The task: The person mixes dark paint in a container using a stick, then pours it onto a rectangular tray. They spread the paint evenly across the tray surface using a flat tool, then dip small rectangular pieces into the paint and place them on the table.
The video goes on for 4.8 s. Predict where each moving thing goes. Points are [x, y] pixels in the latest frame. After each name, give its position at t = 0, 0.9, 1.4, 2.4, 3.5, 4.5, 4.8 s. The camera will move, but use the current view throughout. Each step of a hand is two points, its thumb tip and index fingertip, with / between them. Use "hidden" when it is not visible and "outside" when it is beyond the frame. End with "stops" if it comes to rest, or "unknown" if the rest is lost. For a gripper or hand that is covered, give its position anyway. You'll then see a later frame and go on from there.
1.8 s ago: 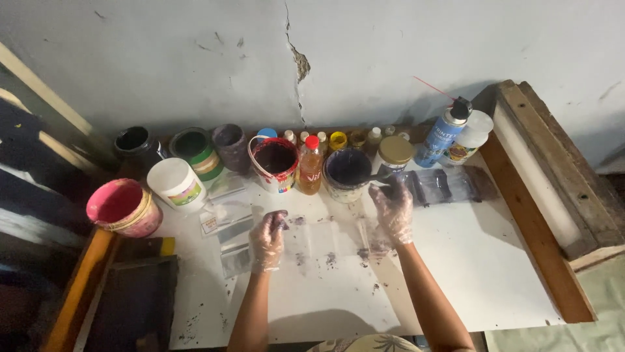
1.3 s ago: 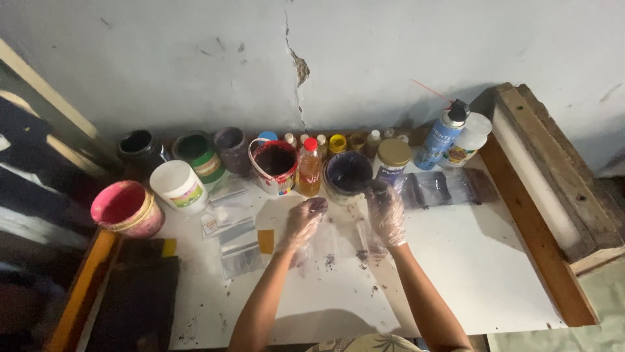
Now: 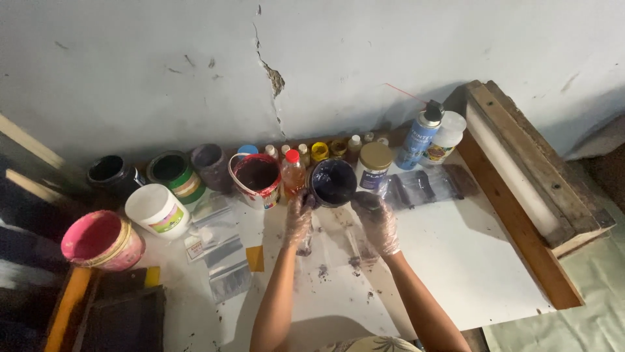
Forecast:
tub of dark purple paint: [332, 184] [337, 190] [339, 192] stops
paint stirring stick: [349, 198] [350, 194] [352, 197] [361, 205] [355, 204] [353, 205] [358, 201]
right hand: [349, 198]/[356, 193] [353, 204]/[354, 201] [359, 213]/[355, 203] [388, 192]/[387, 193] [361, 214]/[360, 202] [358, 214]/[357, 202] [359, 207]/[359, 201]

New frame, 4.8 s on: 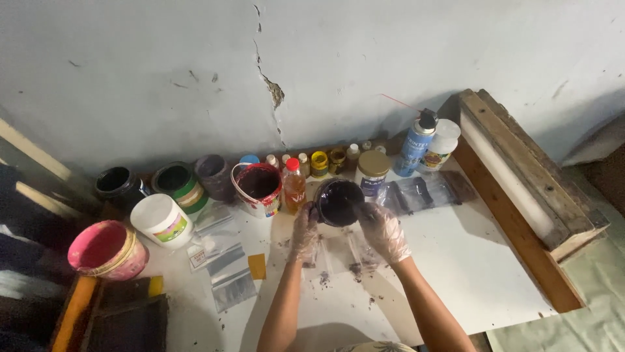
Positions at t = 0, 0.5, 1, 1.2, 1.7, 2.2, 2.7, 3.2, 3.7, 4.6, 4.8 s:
paint stirring stick: [355, 206] [353, 207] [339, 219] [343, 210] [340, 210] [341, 210] [340, 219] [346, 209] [359, 204] [351, 211] [351, 214]
left hand: [317, 208]/[317, 204] [312, 210]/[311, 202] [322, 222]/[308, 204] [313, 210]/[310, 199] [315, 211]/[311, 202] [318, 216]/[312, 202] [313, 209]/[306, 198] stops
right hand: [357, 213]/[356, 207] [362, 209]/[360, 202] [345, 246]/[336, 240] [349, 232]/[340, 227] [371, 218]/[357, 220] [344, 242]/[342, 234] [337, 238]/[335, 235] [348, 229]/[344, 229] [358, 211]/[355, 202] [359, 220]/[360, 223] [358, 225]/[358, 218]

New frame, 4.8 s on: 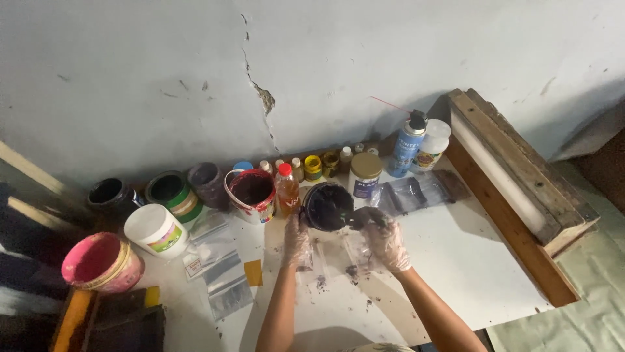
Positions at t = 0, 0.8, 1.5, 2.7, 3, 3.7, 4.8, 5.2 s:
tub of dark purple paint: [328, 207] [329, 210] [334, 198] [324, 193] stops
paint stirring stick: [349, 215] [345, 206] [362, 191] [352, 177] stops
dark rectangular framed tray: [127, 334] [127, 334] [127, 334] [127, 334] [127, 334] outside outside [264, 275]
left hand: [308, 214]/[305, 211] [310, 216]/[305, 209] [316, 209]/[319, 208] [292, 226]/[294, 224] [259, 273]/[263, 268] outside [94, 348]/outside [246, 278]/[235, 278]
right hand: [355, 226]/[355, 219] [342, 206]/[340, 197] [357, 188]/[358, 186] [346, 222]/[342, 219] [271, 271]/[270, 274] outside/[173, 350] [166, 319]/[178, 324] [303, 271]/[302, 262]

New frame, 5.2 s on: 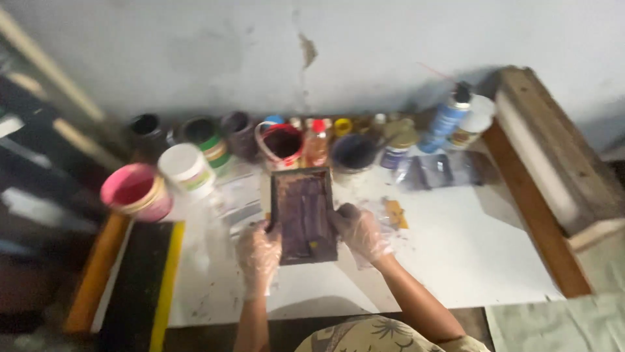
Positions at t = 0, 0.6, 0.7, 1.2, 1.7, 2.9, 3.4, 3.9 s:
dark rectangular framed tray: [305, 216] [389, 220] [387, 216] [385, 213] [387, 213] [377, 204] stops
small flat paint-stained scraper: [313, 247] [313, 247] [313, 247] [313, 247] [313, 247] [395, 227] [390, 188] [395, 215]
left hand: [278, 224]/[267, 222] [347, 236]/[344, 231] [348, 235]/[344, 229] [352, 231]/[344, 228] [356, 229]/[345, 228] [373, 263]/[359, 204] stops
right hand: [333, 225]/[333, 217] [405, 231]/[401, 231] [406, 227]/[402, 228] [410, 234]/[412, 233] [402, 218]/[405, 229] [410, 230]/[413, 226] [412, 181]/[411, 179] [408, 209]/[407, 208]

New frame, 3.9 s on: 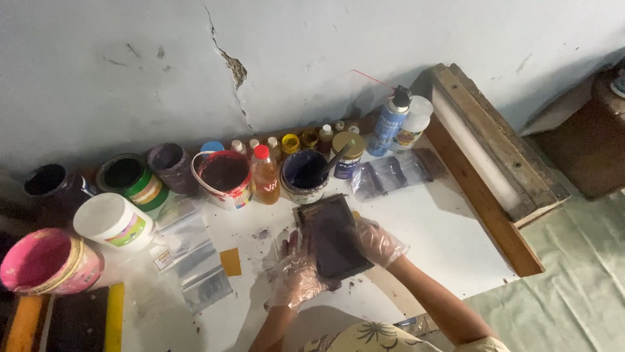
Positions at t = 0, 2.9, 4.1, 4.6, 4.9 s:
small flat paint-stained scraper: [352, 233] [349, 248] [347, 242] [328, 215] [333, 242]
right hand: [363, 221]/[362, 221] [356, 254]/[356, 247] [350, 247]/[347, 248] [324, 219]/[320, 218] [332, 238]/[324, 234]

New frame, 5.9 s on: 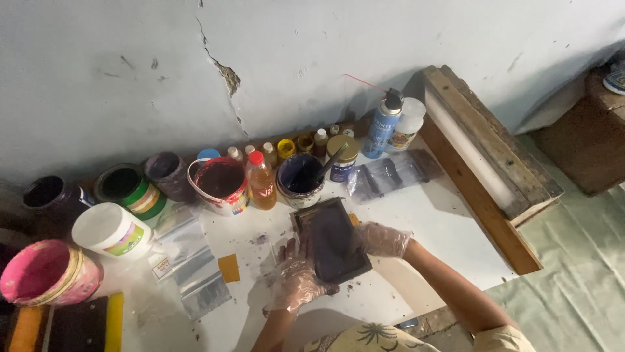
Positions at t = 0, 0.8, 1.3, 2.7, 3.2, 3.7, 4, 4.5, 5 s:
small flat paint-stained scraper: [354, 239] [339, 233] [335, 234] [331, 214] [341, 240] [351, 257] [353, 260] [351, 266] hidden
left hand: [338, 291]/[309, 235] [338, 293]/[310, 234] [338, 291]/[310, 237] [339, 289]/[310, 236] [339, 290]/[311, 232] [341, 290]/[312, 235] [340, 289]/[309, 236] [340, 289]/[310, 238] [325, 265]/[303, 225]
right hand: [353, 249]/[347, 253] [337, 239]/[334, 245] [332, 236]/[329, 244] [342, 203]/[349, 202] [352, 233]/[349, 236] [360, 263]/[357, 259] [357, 266]/[359, 256] [353, 268]/[345, 261] [358, 226]/[361, 230]

